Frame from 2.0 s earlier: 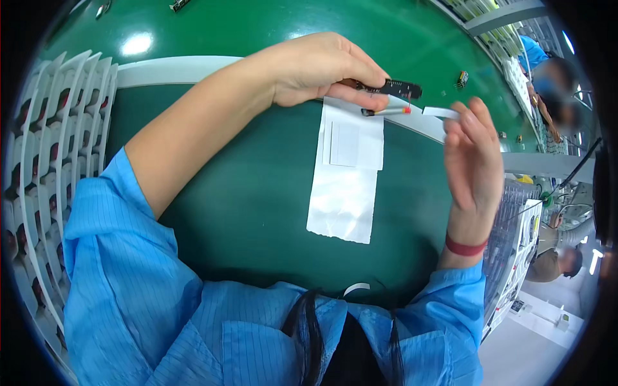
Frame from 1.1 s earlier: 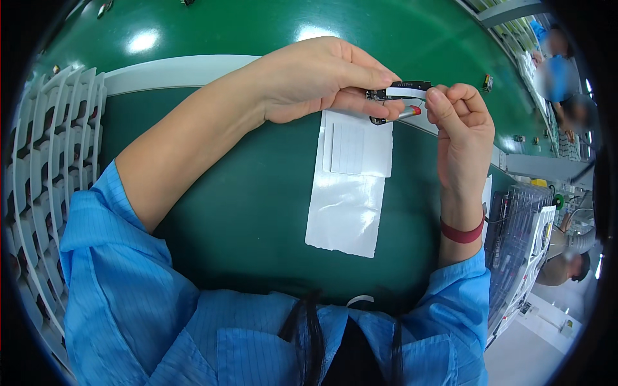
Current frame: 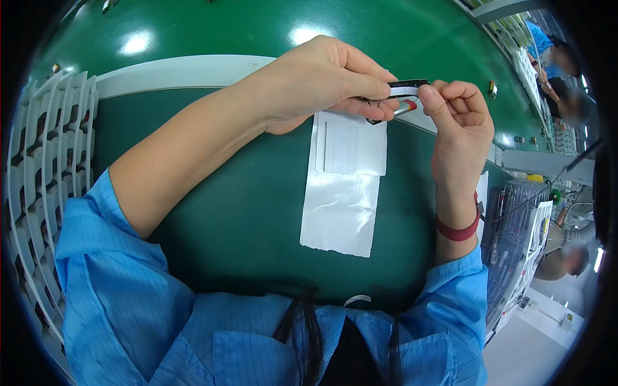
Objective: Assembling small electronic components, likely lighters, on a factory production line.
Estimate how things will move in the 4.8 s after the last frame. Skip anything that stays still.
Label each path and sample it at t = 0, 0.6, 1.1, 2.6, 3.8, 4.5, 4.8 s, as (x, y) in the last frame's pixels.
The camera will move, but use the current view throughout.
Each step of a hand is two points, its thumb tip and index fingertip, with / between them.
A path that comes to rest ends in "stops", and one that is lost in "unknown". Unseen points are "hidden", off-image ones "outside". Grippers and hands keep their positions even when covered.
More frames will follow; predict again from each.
black circuit board with wired battery: (400, 95) (410, 164) (434, 127) (426, 122) (438, 108) (428, 108) (429, 111)
white adhesive tape strip: (404, 92) (407, 156) (421, 109) (422, 108) (498, 59) stops
left hand: (391, 88)/(395, 91) (399, 130)/(395, 146) (416, 114)/(417, 120) (408, 124)/(410, 117) (405, 109)/(409, 94) (406, 117)/(407, 98) (403, 144)/(407, 114)
right hand: (428, 91)/(442, 90) (430, 151)/(433, 118) (435, 99)/(456, 79) (437, 102)/(455, 86) (440, 92)/(440, 74) (433, 90)/(446, 86) (428, 94)/(444, 84)

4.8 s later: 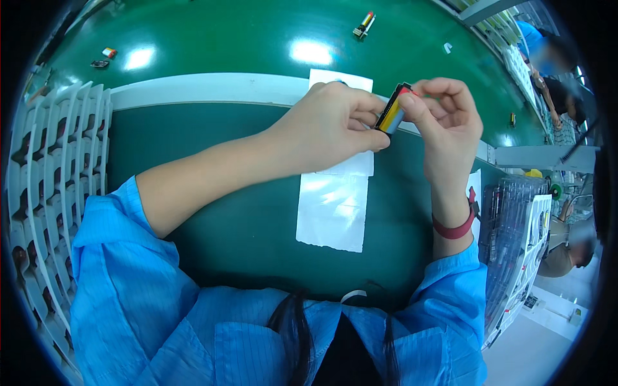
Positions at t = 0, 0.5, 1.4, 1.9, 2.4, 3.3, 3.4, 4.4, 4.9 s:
black circuit board with wired battery: (393, 109) (432, 80) (467, 98) stops
black circuit board with wired battery: hidden hidden outside (307, 15) (372, 41) (365, 108) (367, 109) (366, 114) (376, 118)
white adhesive tape strip: hidden hidden hidden hidden hidden (401, 101) (397, 96) (373, 108) (381, 112)
left hand: (387, 144)/(391, 118) (392, 106)/(380, 78) outside outside (360, 23)/(359, 30) (358, 101)/(364, 102) (359, 97)/(366, 101) (359, 104)/(364, 105) (363, 106)/(369, 106)
right hand: (405, 97)/(422, 87) (447, 69)/(451, 65) (401, 116)/(402, 111) (399, 113)/(399, 109) (349, 155)/(348, 133) (429, 125)/(442, 103) (424, 109)/(433, 93) (389, 108)/(402, 98) (401, 106)/(409, 90)

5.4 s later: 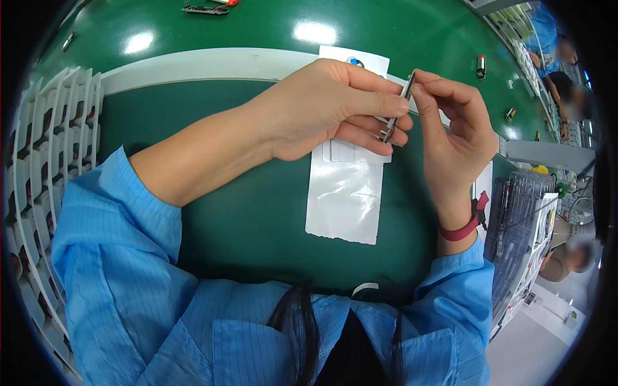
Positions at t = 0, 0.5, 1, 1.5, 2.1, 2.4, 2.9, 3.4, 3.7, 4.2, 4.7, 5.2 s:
white adhesive tape strip: (404, 93) (405, 94) (411, 102) (413, 82) (413, 104) (410, 106) (414, 99) (418, 98) (411, 90) (414, 111) (414, 109) (416, 102)
left hand: (405, 100)/(410, 108) (406, 90)/(410, 112) (405, 116)/(406, 115) (399, 94)/(408, 101) (403, 125)/(402, 119) (401, 133)/(401, 117) (409, 121)/(406, 115) (412, 120)/(410, 115) (406, 116)/(411, 106) (399, 139)/(405, 117) (405, 136)/(407, 118) (407, 129)/(411, 114)
right hand: (420, 90)/(428, 82) (419, 91)/(439, 84) (420, 96)/(444, 73) (429, 90)/(458, 74) (424, 98)/(447, 75) (425, 98)/(449, 75) (429, 93)/(458, 74) (430, 93)/(461, 82) (425, 95)/(452, 85) (428, 98)/(456, 78) (430, 97)/(458, 83) (427, 97)/(457, 72)

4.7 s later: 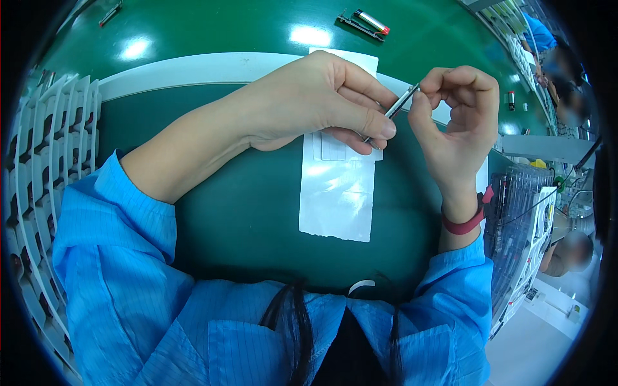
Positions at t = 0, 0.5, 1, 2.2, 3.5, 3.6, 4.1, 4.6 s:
black circuit board with wired battery: (394, 111) (399, 101) (430, 91) (439, 57) (432, 97) (427, 95) (421, 99) (380, 4)
white adhesive tape strip: (400, 102) (400, 97) (399, 93) (512, 84) stops
left hand: (394, 131)/(397, 113) (396, 124)/(401, 109) (394, 115)/(400, 105) (379, 71)/(406, 74) (383, 121)/(397, 92) (385, 121)/(396, 91) (393, 129)/(396, 116) (354, 7)/outside
right hand: (420, 92)/(447, 76) (416, 92)/(446, 66) (418, 88)/(448, 74) (440, 75)/(425, 53) (411, 85)/(431, 78) (410, 85)/(432, 79) (412, 89)/(420, 70) (352, 113)/(357, 107)

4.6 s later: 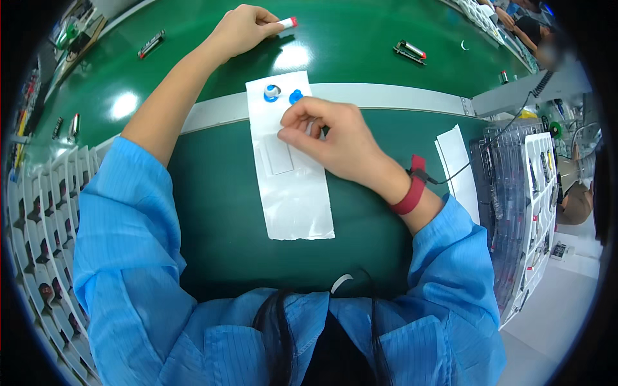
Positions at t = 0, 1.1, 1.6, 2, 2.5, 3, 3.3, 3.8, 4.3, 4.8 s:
black circuit board with wired battery: (284, 25) (373, 44) stops
black circuit board with wired battery: (410, 52) (373, 52) (334, 46) (289, 65) (310, 87) (310, 104) (309, 102) (311, 102) (311, 115) (311, 112)
white adhesive tape strip: hidden hidden hidden (282, 141) (295, 117) (308, 93) (302, 96) (305, 97) (313, 101) (307, 100)
left hand: (281, 30)/(273, 25) (363, 38)/(363, 30) (309, 40)/(319, 45) (274, 73)/(286, 72) (290, 90)/(298, 77) (287, 92)/(306, 91) (287, 89)/(305, 89) (293, 94)/(304, 93) (303, 106)/(310, 106) (304, 109)/(320, 104)
right hand: (289, 128)/(294, 122) (293, 131)/(295, 126) (292, 148)/(286, 133) (294, 141)/(291, 121) (336, 163)/(347, 135) (334, 87)/(342, 75) (331, 89)/(338, 75) (325, 92)/(336, 77) stops

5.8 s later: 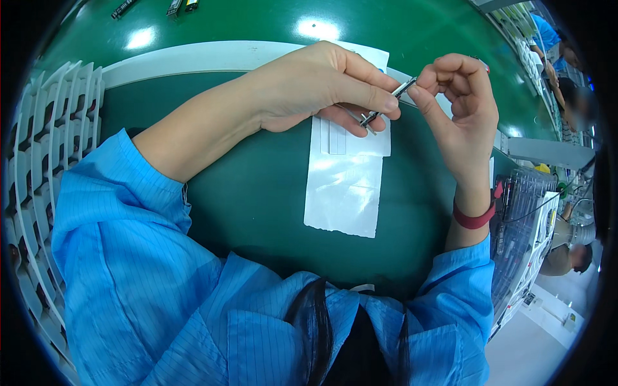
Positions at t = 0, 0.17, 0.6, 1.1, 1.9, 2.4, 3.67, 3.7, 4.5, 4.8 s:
black circuit board with wired battery: (390, 100) (391, 97) (386, 94) (374, 69) (409, 78) (412, 86) (465, 74) (467, 76) (491, 93) (491, 93)
black circuit board with wired battery: (182, 6) (182, 6) (182, 6) (182, 6) (182, 6) (182, 6) hidden hidden (296, 74) (317, 131)
white adhesive tape strip: (401, 89) (401, 85) (400, 83) (398, 132) (483, 54) stops
left hand: (394, 101)/(397, 97) (396, 100)/(399, 96) (394, 97)/(397, 94) (383, 81)/(393, 77) (389, 79)/(399, 69) (396, 100)/(403, 74) outside (331, 4)/outside (303, 50)/(321, 53) (299, 113)/(315, 118)
right hand: (415, 88)/(432, 64) (413, 86)/(432, 69) (414, 85)/(432, 69) (431, 95)/(441, 74) (432, 90)/(429, 49) (429, 74)/(432, 54) (477, 72)/(483, 70) (478, 73)/(481, 70) (349, 120)/(350, 94) (350, 117)/(356, 92)

